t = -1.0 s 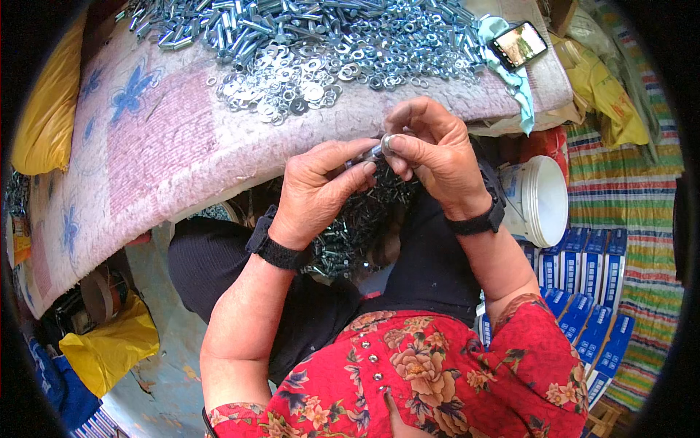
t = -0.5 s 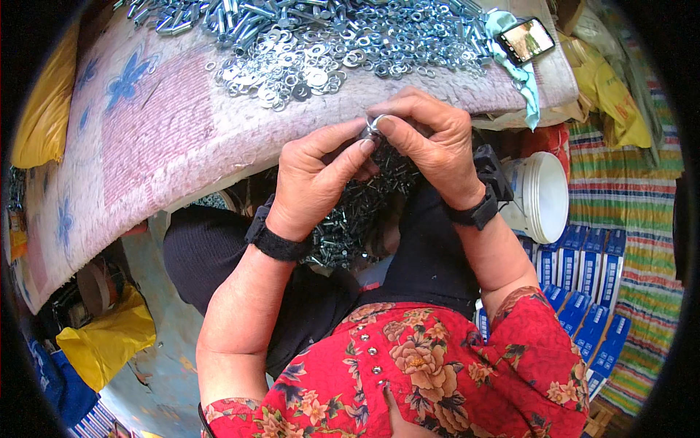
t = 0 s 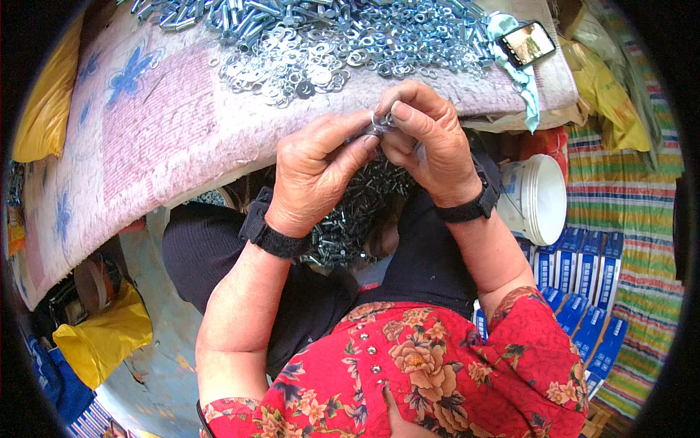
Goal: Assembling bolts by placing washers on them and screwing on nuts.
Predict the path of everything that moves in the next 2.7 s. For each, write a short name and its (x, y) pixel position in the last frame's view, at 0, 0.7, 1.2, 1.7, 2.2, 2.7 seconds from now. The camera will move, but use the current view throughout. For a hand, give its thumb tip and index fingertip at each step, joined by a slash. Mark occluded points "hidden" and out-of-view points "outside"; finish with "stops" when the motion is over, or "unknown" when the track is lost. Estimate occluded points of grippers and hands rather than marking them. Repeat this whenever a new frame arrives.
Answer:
silver bolt: (374, 129) (377, 122) (381, 123) (383, 121) (380, 115) (362, 109)
flat silver washer: (376, 128) (378, 125) (379, 125) (379, 124) (377, 119) (359, 115)
small spring washer: (382, 117) hidden hidden (395, 107) (385, 110) (360, 113)
left hand: (368, 148)/(369, 121) (370, 146)/(372, 121) (370, 144)/(375, 125) (371, 141)/(378, 120) (374, 136)/(378, 114) (360, 129)/(367, 119)
right hand: (399, 110)/(386, 103) (389, 106)/(394, 110) (394, 98)/(406, 98) (400, 89)/(396, 96) (392, 104)/(387, 115) (395, 75)/(392, 55)

